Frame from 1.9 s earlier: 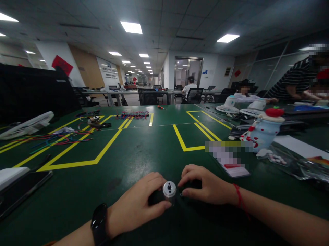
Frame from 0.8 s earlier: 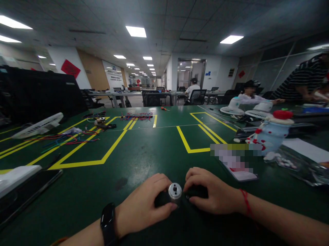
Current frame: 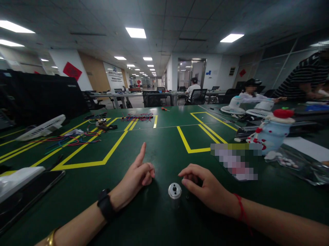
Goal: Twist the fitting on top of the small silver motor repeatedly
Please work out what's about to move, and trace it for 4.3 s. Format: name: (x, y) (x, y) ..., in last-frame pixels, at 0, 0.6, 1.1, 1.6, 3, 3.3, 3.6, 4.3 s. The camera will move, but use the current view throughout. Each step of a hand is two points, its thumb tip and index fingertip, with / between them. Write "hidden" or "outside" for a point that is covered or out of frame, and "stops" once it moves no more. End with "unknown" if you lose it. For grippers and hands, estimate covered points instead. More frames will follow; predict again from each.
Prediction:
tiny dark metal fitting: (187, 197) (187, 197) (187, 197) (181, 184) (173, 186) (175, 184) (185, 196) (185, 200)
left hand: (154, 165)/(146, 145) (155, 171)/(148, 147) (167, 202)/(171, 164) (175, 207)/(174, 196) stops
right hand: (185, 182)/(180, 179) (190, 187)/(180, 182) (195, 193)/(188, 190) (184, 186)/(183, 184) (177, 189)/(173, 189) (178, 183)/(177, 184) (188, 196)/(188, 197) (190, 204)/(187, 195)

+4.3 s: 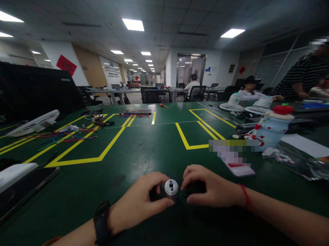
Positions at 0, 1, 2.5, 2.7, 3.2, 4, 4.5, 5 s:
tiny dark metal fitting: (184, 193) (184, 193) (184, 193) (184, 193) (173, 183) (173, 183) (179, 185) (180, 189)
right hand: (189, 200)/(185, 191) (186, 164)/(185, 168) (198, 152)/(193, 157) (187, 198)/(185, 191) (176, 184)/(175, 181) (179, 176)/(176, 177) (183, 187)/(181, 185) (180, 187)/(173, 181)

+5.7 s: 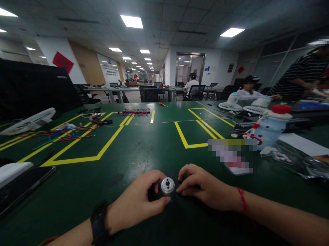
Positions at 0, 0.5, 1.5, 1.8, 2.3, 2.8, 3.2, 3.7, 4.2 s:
tiny dark metal fitting: (179, 193) (182, 193) (170, 181) (171, 181) (171, 181) (176, 171) (182, 192) (183, 192) (170, 181)
right hand: (185, 195)/(177, 194) (195, 151)/(188, 153) (175, 185)/(170, 182) (193, 151)/(190, 158) (179, 172)/(178, 173) (178, 174)/(179, 175) (186, 196)/(183, 195) (188, 185)/(184, 182) (173, 184)/(169, 181)

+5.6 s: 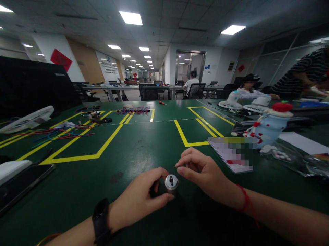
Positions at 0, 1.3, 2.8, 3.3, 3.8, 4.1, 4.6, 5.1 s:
tiny dark metal fitting: (171, 179) (178, 175) (171, 180) (171, 180) (181, 183) (171, 179) stops
right hand: (179, 173)/(177, 171) (180, 178)/(178, 176) (182, 174)/(180, 173) (189, 163)/(183, 162) (184, 187)/(182, 184) (174, 180)/(169, 176) (184, 186)/(171, 180) (193, 150)/(189, 154)

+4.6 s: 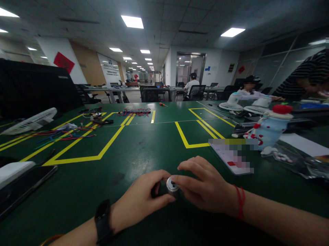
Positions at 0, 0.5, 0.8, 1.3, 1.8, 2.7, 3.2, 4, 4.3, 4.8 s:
tiny dark metal fitting: (173, 181) (172, 181) (172, 181) (173, 177) (184, 191) (173, 180) (173, 181) (173, 179) (183, 191) (184, 190)
right hand: (185, 188)/(173, 181) (194, 151)/(190, 155) (189, 157)/(186, 161) (176, 178)/(174, 177) (189, 196)/(185, 191) (178, 182)/(174, 178) (191, 156)/(187, 160) (175, 181)/(173, 178) (185, 194)/(183, 190) (193, 156)/(191, 161)

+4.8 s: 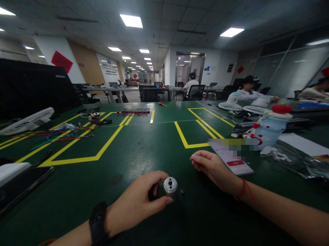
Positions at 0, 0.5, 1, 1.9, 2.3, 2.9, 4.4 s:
tiny dark metal fitting: (182, 191) (178, 178) (171, 182) (171, 182) (180, 183) (182, 194) hidden
right hand: (192, 156)/(190, 161) (180, 181)/(178, 178) (177, 186)/(170, 178) (179, 181)/(173, 175) (182, 186)/(181, 183) (191, 159)/(188, 162) (171, 186)/(168, 185)

